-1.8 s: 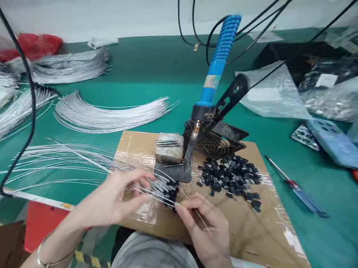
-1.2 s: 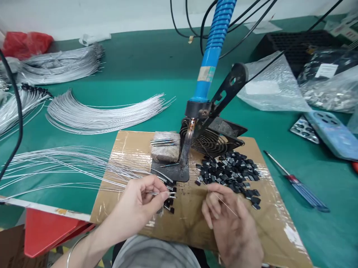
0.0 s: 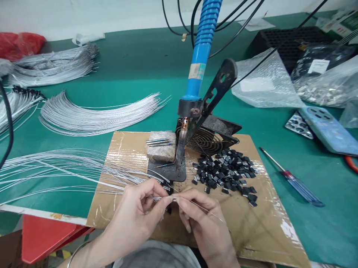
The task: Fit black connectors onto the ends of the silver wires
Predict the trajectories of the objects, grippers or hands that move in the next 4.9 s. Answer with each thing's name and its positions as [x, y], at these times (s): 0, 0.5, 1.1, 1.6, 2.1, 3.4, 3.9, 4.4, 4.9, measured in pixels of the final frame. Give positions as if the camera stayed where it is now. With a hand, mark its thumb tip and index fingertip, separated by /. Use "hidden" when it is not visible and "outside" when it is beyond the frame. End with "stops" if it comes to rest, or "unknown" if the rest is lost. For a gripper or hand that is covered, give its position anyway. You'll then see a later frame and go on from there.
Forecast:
thin silver-white wires (small set): [105, 184] [106, 185] [104, 188] [103, 190] [102, 190] [104, 185] [106, 183] [106, 185] [105, 189]
strand of solder wire: [204, 209] [207, 213] [209, 214] [208, 216] [206, 212] [211, 210] [212, 206] [210, 209] [219, 217]
left hand: [170, 195]/[165, 208] [169, 192]/[166, 203] [170, 192]/[168, 203] [172, 192]/[171, 203] [170, 188]/[170, 199] unknown
right hand: [179, 197]/[176, 203] [180, 195]/[174, 199] [181, 195]/[177, 198] [181, 193]/[176, 196] [177, 195]/[175, 193] [182, 199]/[178, 200] [183, 198]/[179, 204] [184, 198]/[178, 200] [202, 192]/[183, 192]

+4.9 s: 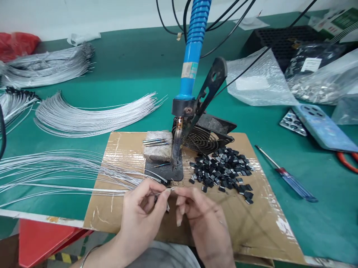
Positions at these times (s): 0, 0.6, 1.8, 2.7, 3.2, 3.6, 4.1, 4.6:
thin silver-white wires (small set): [101, 191] [99, 189] [105, 185] [106, 184] [107, 180] [108, 177] [109, 175] [109, 172]
small black connector: hidden [205, 190] [176, 193] [178, 189] [176, 181] [176, 176] [176, 173] [176, 172]
strand of solder wire: [215, 216] [236, 224] [214, 213] [213, 213] [208, 212] [206, 208] [206, 203] [205, 200]
left hand: [166, 191]/[167, 199] [165, 187]/[165, 190] [173, 192]/[173, 199] [171, 189]/[169, 195] [170, 180]/[169, 186] [170, 177]/[169, 182] [169, 173]/[168, 177] [170, 169]/[168, 174]
right hand: [198, 191]/[180, 192] [204, 190]/[206, 190] [178, 191]/[177, 188] [204, 190]/[191, 174] [192, 192]/[190, 201] [187, 187]/[190, 198] [185, 183]/[189, 193] [185, 181]/[189, 191]

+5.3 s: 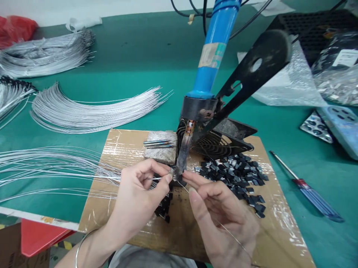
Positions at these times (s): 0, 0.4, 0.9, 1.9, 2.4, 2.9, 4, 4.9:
strand of solder wire: [214, 217] [214, 217] [213, 217] [213, 218] [213, 219] [214, 221] [210, 224] [210, 225]
right hand: [189, 190]/[193, 202] [188, 192]/[193, 203] [188, 193]/[193, 203] [185, 193]/[190, 201] [185, 191]/[190, 201] [185, 192]/[191, 202] [184, 193]/[187, 200] [185, 190]/[185, 197]

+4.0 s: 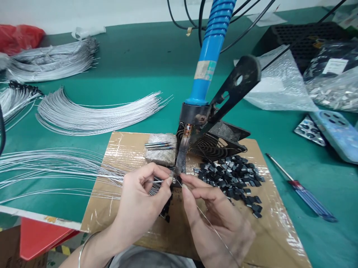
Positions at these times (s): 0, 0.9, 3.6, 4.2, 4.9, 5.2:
thin silver-white wires (small set): hidden hidden hidden hidden [99, 122] [89, 119]
strand of solder wire: [208, 221] [208, 222] hidden [259, 211] [273, 225] [272, 225]
left hand: [171, 179]/[173, 185] [169, 180]/[170, 186] [115, 128]/[122, 130] [111, 120]/[110, 121] [111, 117]/[112, 114] [102, 115]/[103, 113]

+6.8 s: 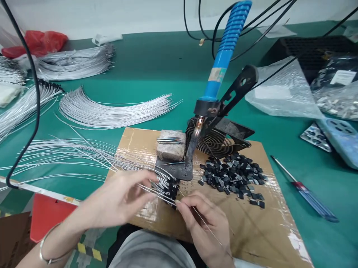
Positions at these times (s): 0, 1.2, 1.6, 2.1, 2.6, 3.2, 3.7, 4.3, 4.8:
strand of solder wire: [205, 223] [206, 205] [208, 206] [210, 205] [210, 204] [212, 206] [210, 208] [213, 204] [211, 210]
left hand: [154, 193]/[157, 186] [177, 186]/[171, 194] [175, 184]/[171, 194] [176, 186]/[171, 196] [176, 185]/[171, 196] [177, 182]/[173, 192] [174, 185]/[174, 196] [174, 187]/[174, 198] [173, 186]/[174, 193]
right hand: [179, 203]/[179, 213] [183, 192]/[178, 187] [182, 191]/[178, 187] [184, 191]/[179, 192] [186, 189]/[180, 190] [187, 186]/[179, 184] [182, 190]/[178, 190] [187, 189]/[181, 191] [189, 190]/[181, 188]

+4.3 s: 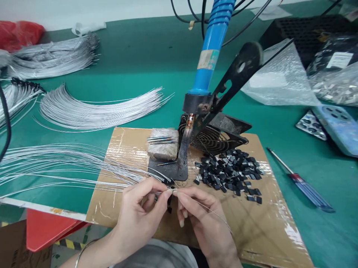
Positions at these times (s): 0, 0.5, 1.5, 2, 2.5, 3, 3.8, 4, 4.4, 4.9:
thin silver-white wires (small set): [103, 184] [102, 185] [99, 186] [101, 184] [101, 184] [102, 184] [107, 181] [107, 182] [108, 181] [110, 177]
small black connector: hidden hidden [198, 179] [201, 182] [202, 188] [194, 190] [177, 195] [177, 195] [179, 192] [179, 183]
strand of solder wire: [208, 209] [206, 215] [219, 219] [227, 224] [230, 230] [225, 226] [213, 219] [213, 220] stops
left hand: [167, 192]/[168, 203] [166, 190]/[168, 198] [165, 188]/[167, 195] [167, 187]/[168, 194] [165, 185]/[167, 190] [166, 188]/[166, 194] [172, 191]/[171, 200] [173, 192]/[171, 200] [173, 190]/[172, 197] [172, 183]/[171, 189]
right hand: [180, 194]/[175, 195] [182, 194]/[175, 191] [200, 181]/[199, 179] [202, 183]/[204, 181] [204, 188]/[206, 186] unknown

